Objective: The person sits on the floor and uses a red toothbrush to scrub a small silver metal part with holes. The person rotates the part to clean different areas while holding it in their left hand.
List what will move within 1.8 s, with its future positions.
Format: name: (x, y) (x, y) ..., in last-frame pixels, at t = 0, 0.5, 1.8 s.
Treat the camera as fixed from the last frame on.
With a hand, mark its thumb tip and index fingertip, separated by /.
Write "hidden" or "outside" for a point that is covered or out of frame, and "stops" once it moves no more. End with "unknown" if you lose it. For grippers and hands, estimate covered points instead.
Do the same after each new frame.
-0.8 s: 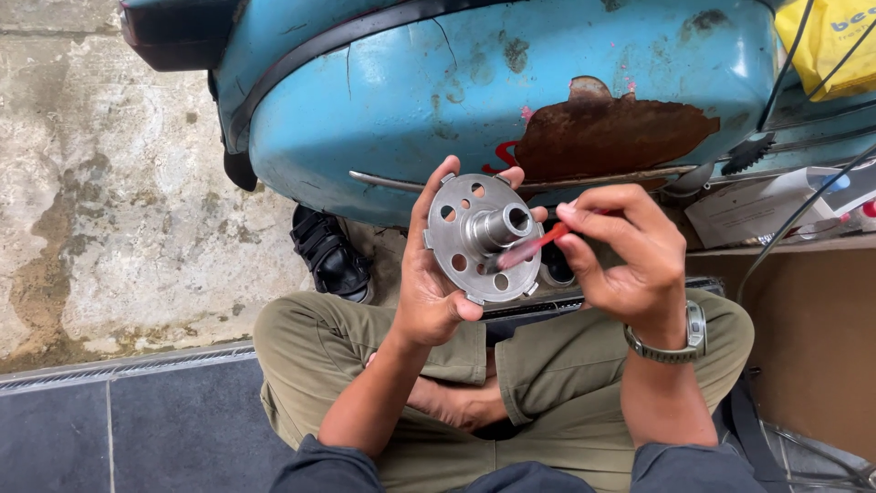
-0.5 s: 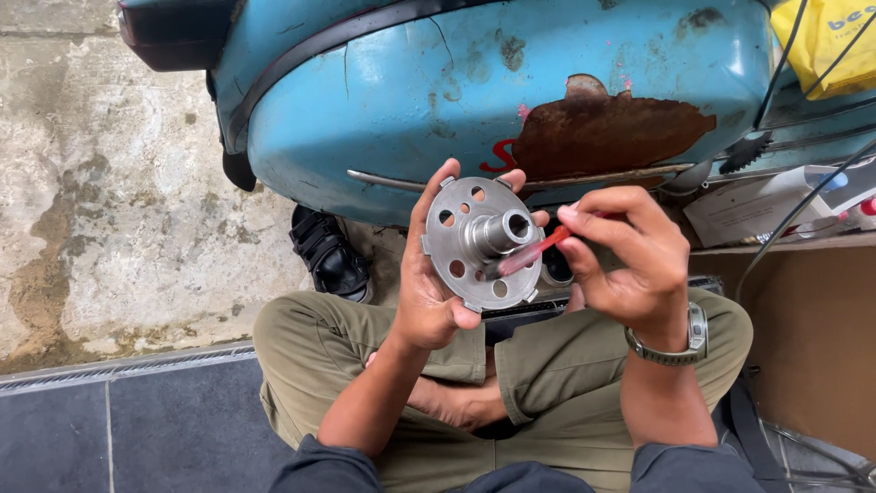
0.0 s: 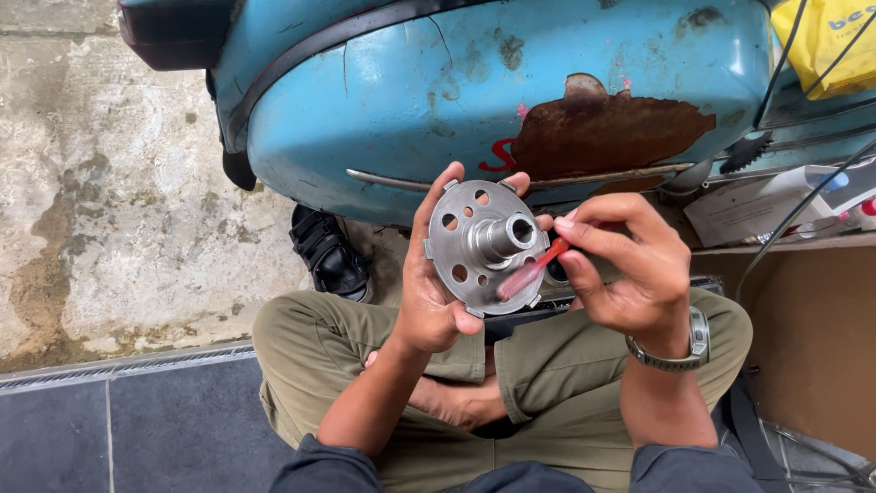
silver metal disc with holes: (485, 246) (481, 243) (488, 221)
red toothbrush: (553, 252) (551, 252) (563, 225)
left hand: (478, 339)/(454, 165) (473, 338)/(450, 163) (460, 280)/(463, 158)
right hand: (561, 252)/(562, 231) (560, 248)/(560, 233) (578, 227)/(578, 206)

